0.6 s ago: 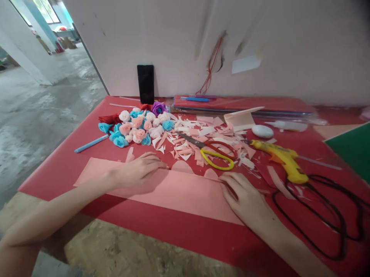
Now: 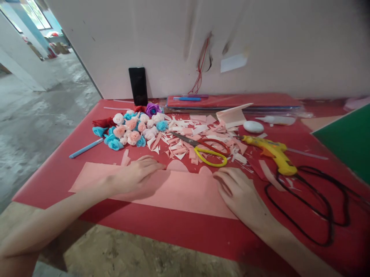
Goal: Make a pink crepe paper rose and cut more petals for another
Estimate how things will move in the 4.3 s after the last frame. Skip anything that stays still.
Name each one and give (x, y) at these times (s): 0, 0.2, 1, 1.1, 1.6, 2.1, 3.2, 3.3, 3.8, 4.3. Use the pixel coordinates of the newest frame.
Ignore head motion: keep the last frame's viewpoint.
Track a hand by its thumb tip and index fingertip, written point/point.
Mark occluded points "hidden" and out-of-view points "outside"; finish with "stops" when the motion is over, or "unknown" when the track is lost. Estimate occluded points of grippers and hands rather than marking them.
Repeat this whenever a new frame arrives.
scissors with yellow and red handles: (199, 147) (199, 147) (199, 147) (199, 147) (199, 147) (204, 140) outside (352, 180) (302, 190) (298, 197)
long pink crepe paper strip: (165, 190) (164, 190) (154, 185) (154, 186) (155, 186) (149, 184) (150, 182) (152, 182) (151, 183) (155, 185)
left hand: (152, 171)/(164, 169) (151, 172)/(161, 169) (190, 196)/(206, 189) (190, 198)/(207, 192) (189, 202)/(203, 197) (184, 197)/(196, 192) (213, 183)/(212, 179) (216, 182)/(214, 178) (216, 171)/(212, 173) (217, 172)/(215, 174)
right hand: (220, 180)/(213, 176) (218, 182)/(210, 180) (216, 185)/(207, 183) (216, 183)/(208, 184) (206, 150)/(199, 141) (203, 140)/(202, 134) (303, 178)/(300, 154) (303, 184)/(303, 160) (304, 193)/(286, 177) (313, 200)/(281, 179)

